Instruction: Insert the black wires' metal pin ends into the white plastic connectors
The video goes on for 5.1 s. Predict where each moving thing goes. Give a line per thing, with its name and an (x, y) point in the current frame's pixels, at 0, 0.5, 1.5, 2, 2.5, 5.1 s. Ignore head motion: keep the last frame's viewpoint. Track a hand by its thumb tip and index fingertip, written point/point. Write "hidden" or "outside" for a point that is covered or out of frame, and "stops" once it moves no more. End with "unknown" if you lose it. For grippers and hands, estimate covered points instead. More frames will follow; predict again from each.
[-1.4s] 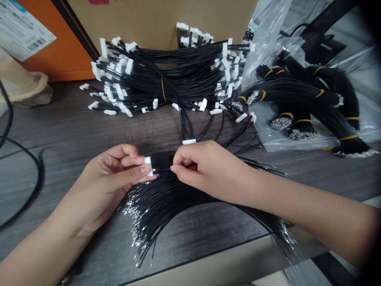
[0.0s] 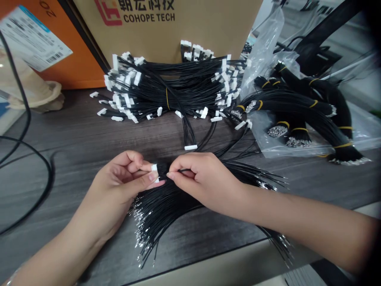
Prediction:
black wire harness with white connector: (161, 170) (162, 166) (162, 168) (162, 168) (172, 166) outside
left hand: (159, 175)/(142, 168) (153, 170)/(139, 165) (157, 171)/(142, 166) (158, 172)/(142, 168) (145, 174)/(137, 156) outside
right hand: (172, 175)/(173, 182) (176, 169)/(176, 172) (179, 170)/(183, 175) (175, 171)/(179, 177) (181, 169)/(173, 161) (281, 211)/(265, 212)

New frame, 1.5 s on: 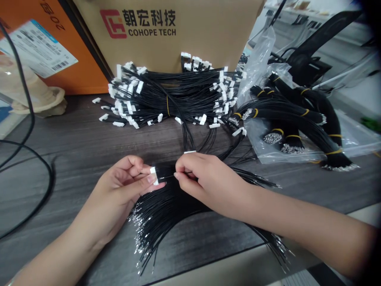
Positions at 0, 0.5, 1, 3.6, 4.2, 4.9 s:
black wire harness with white connector: (162, 172) (162, 173) (172, 172) outside stops
left hand: (158, 177)/(144, 172) (159, 178)/(144, 174) (148, 180)/(140, 163) outside (101, 119)/(103, 115) (120, 144)/(130, 132)
right hand: (180, 176)/(183, 181) (176, 177)/(179, 183) (181, 174)/(174, 167) (276, 216)/(261, 217) (210, 134)/(189, 130) unknown

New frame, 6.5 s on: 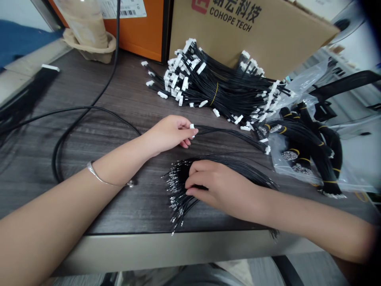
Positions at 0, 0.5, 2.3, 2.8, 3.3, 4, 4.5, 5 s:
black wire harness with white connector: (222, 130) (222, 131) (222, 135) (218, 148) (209, 150) (216, 156) stops
black wire with metal pin ends: hidden hidden (227, 148) (221, 156) (221, 153) (223, 161) stops
left hand: (198, 132)/(195, 137) (198, 132)/(194, 138) (213, 142)/(208, 132) (211, 155)/(209, 146) (198, 155)/(198, 144) (209, 162)/(212, 154) stops
right hand: (189, 191)/(187, 192) (189, 193)/(190, 196) (236, 150)/(233, 155) (228, 158)/(228, 166) (232, 152)/(224, 162) (231, 161)/(231, 168) stops

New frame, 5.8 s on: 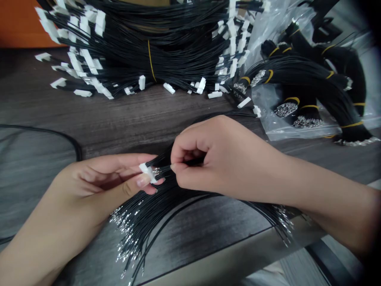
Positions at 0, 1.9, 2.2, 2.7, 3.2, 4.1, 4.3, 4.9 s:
black wire harness with white connector: (161, 161) (158, 154) (156, 155) (158, 160) (159, 161) (160, 165) stops
left hand: (153, 177)/(155, 160) (138, 177)/(134, 155) (146, 177)/(145, 156) (153, 177)/(151, 158) unknown

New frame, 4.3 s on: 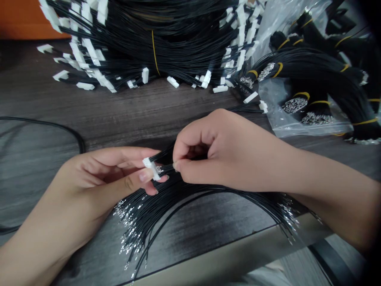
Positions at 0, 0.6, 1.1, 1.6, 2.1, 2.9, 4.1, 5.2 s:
right hand: (182, 166)/(190, 178) (183, 164)/(188, 176) (185, 165)/(191, 175) (181, 168)/(186, 175) (177, 168)/(182, 177) (169, 168)/(174, 175) (172, 169)/(171, 179) (168, 160)/(177, 174)

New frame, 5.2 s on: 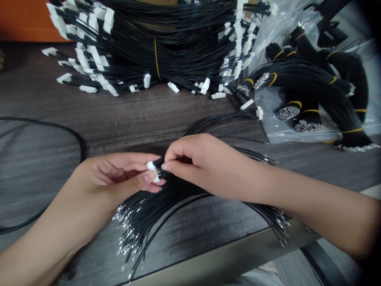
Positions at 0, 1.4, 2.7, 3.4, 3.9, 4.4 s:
left hand: (162, 173)/(161, 161) (158, 173)/(160, 160) (154, 167)/(158, 155) (160, 170)/(162, 156) (160, 171)/(162, 160) (157, 169)/(159, 156)
right hand: (167, 163)/(175, 177) (170, 165)/(169, 178) (172, 159)/(169, 165) (171, 156)/(172, 162) (166, 158)/(166, 165) (171, 163)/(172, 166)

